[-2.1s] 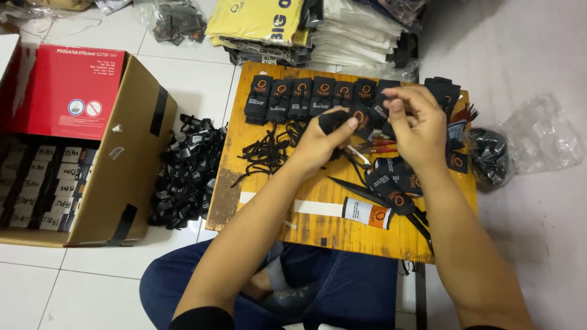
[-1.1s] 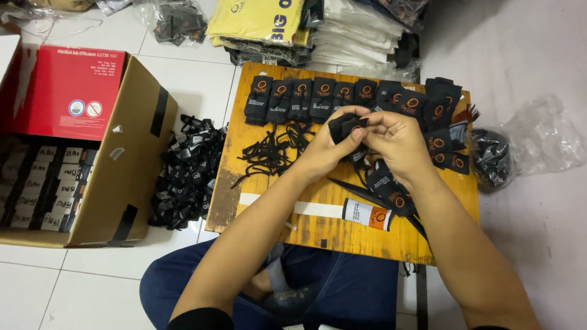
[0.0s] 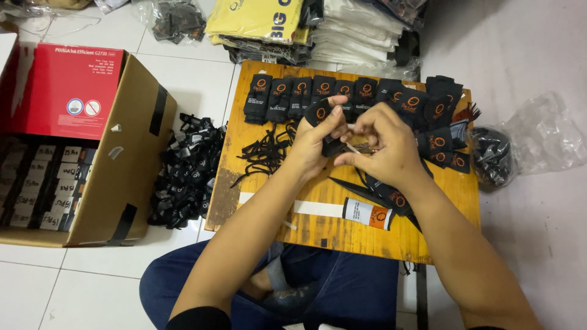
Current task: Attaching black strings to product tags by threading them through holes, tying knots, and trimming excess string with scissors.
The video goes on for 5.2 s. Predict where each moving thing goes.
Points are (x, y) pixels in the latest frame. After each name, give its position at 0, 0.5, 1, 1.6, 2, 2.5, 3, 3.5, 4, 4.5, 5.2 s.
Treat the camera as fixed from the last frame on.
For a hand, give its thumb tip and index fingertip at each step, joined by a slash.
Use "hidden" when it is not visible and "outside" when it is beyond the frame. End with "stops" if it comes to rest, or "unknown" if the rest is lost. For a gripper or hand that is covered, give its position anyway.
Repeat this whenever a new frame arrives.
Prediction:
stack of black tags with orange logo: (325, 124) (326, 129) (329, 131) (340, 133) (344, 133) (327, 124) (332, 126) (342, 114) (346, 114) (333, 107) (337, 113)
left hand: (339, 110)/(346, 97) (327, 102)/(339, 105) (314, 97)/(344, 106) (319, 106)/(359, 118) (347, 117)/(362, 114) (319, 97)/(337, 109) (324, 105)/(344, 113) (352, 124)/(355, 101) (350, 118)/(357, 99) (331, 104)/(340, 86) (354, 125)/(345, 89)
right hand: (332, 158)/(354, 131) (329, 155)/(346, 148) (335, 145)/(346, 144) (347, 129)/(345, 115) (354, 125)/(352, 102) (333, 144)/(345, 136) (333, 149)/(346, 147) (347, 141)/(359, 141) (351, 135)/(360, 135) (360, 122)/(367, 99) (357, 128)/(365, 101)

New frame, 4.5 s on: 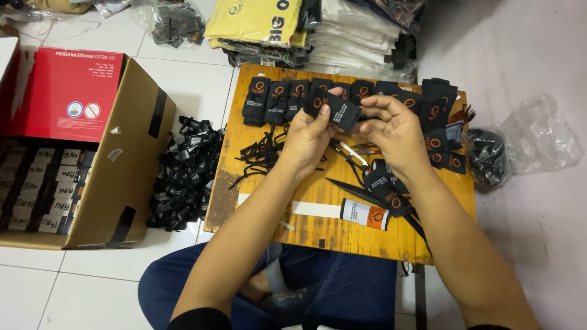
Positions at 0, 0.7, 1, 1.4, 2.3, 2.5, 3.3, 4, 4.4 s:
stack of black tags with orange logo: (332, 108) (337, 114) (336, 114) (336, 115) (339, 124) (332, 147) (294, 198) (291, 196) (296, 194)
left hand: (331, 105)/(339, 88) (353, 126)/(344, 91) (354, 126)/(345, 91) (354, 128)/(344, 92) (338, 132)/(334, 117) (329, 159)/(328, 143) (298, 210)/(291, 193) (290, 207)/(286, 195) (289, 204)/(286, 195)
right hand: (358, 123)/(366, 100) (356, 129)/(364, 103) (358, 127)/(363, 102) (361, 122)/(363, 103) (357, 126)/(352, 114) (349, 151)/(345, 144) (320, 188)/(308, 183) (314, 187)/(307, 182) (312, 191)/(305, 182)

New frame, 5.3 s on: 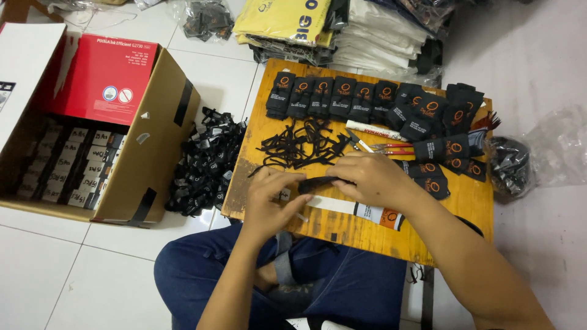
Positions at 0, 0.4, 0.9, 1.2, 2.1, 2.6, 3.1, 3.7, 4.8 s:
left hand: (311, 196)/(306, 178) (302, 191)/(301, 181) (310, 198)/(305, 183) (310, 200)/(306, 187) (307, 195)/(304, 184) (319, 212)/(310, 177) (310, 197)/(307, 186) (306, 195)/(302, 189) (306, 190)/(305, 182)
right hand: (336, 181)/(330, 176) (337, 178)/(327, 172) (338, 176)/(331, 172) (333, 184)/(323, 174) (326, 182)/(316, 172) (324, 183)/(314, 170) (339, 187)/(320, 167) (344, 196)/(325, 168) (345, 200)/(320, 160)

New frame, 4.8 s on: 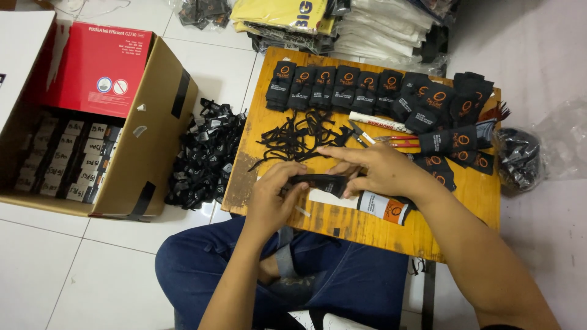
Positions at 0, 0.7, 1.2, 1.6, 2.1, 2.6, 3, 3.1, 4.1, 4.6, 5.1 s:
short black string: hidden hidden hidden hidden hidden hidden hidden hidden (326, 124) (318, 158) (319, 177)
left hand: (307, 184)/(305, 175) (308, 189)/(304, 175) (310, 189)/(305, 182) (309, 188)/(304, 183) (309, 186)/(304, 178) (304, 183)/(304, 179) (303, 186)/(307, 183) (302, 185)/(306, 184) (287, 170)/(286, 179) (307, 187)/(300, 162) (307, 189)/(309, 184)
right hand: (347, 194)/(321, 152) (347, 196)/(324, 157) (343, 192)/(324, 160) (333, 203)/(322, 165) (336, 177)/(326, 171) (338, 184)/(329, 174) (338, 180)/(325, 170) (337, 181)/(326, 170) (337, 138)/(327, 131) (340, 163)/(336, 150) (332, 177)/(325, 168)

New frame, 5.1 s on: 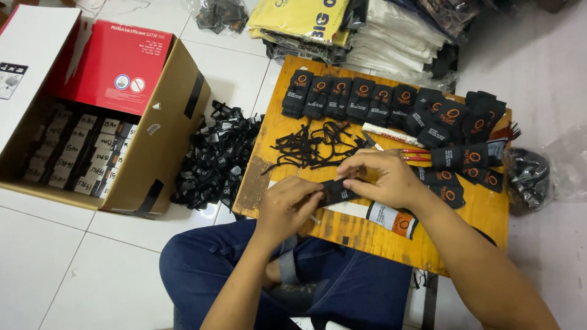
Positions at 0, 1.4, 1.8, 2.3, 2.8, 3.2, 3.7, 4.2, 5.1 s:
short black string: (332, 182) (332, 185) (319, 177) (318, 184) (293, 241) (295, 264) (316, 272) (308, 272) (311, 281)
left hand: (320, 194)/(322, 189) (312, 204)/(315, 198) (297, 193)/(300, 186) (292, 199)/(297, 192) (263, 252)/(270, 243) (295, 277)/(286, 262) (305, 283)/(308, 282) (302, 273)/(310, 269) (307, 286)/(312, 286)
right hand: (345, 183)/(339, 174) (347, 170)/(348, 169) (347, 172)/(343, 169) (347, 214)/(344, 205) (324, 249)/(318, 239) (308, 272)/(304, 261) (333, 275)/(328, 264) (313, 286)/(311, 277) (313, 288)/(318, 273)

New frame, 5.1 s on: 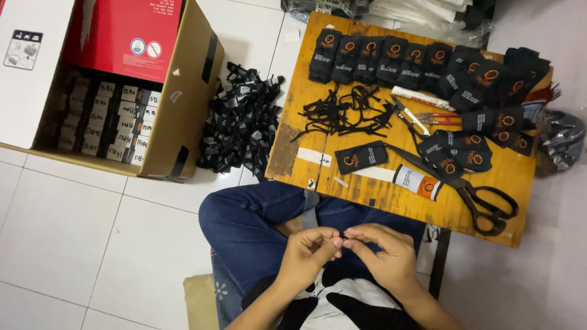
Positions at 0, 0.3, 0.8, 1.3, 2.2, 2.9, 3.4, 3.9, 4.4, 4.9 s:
short black string: (343, 238) (341, 239) (331, 231) (340, 231) (343, 231) (350, 237) (345, 240) (333, 248) (350, 254) (361, 280)
left hand: (340, 243)/(344, 243) (337, 242)/(339, 242) (329, 239)/(331, 232) (335, 236)/(338, 233) (340, 238)/(344, 234) (346, 244)/(349, 238) (343, 247)/(344, 247) (343, 249)/(342, 245) (345, 255)/(340, 262) (348, 272)/(343, 278)
right hand: (346, 244)/(350, 231) (346, 244)/(348, 239) (341, 237)/(337, 227) (343, 230)/(344, 228) (347, 236)/(352, 232) (353, 239)/(356, 236) (354, 244)/(355, 237) (347, 258)/(347, 225) (356, 264)/(356, 259) (378, 298)/(378, 290)

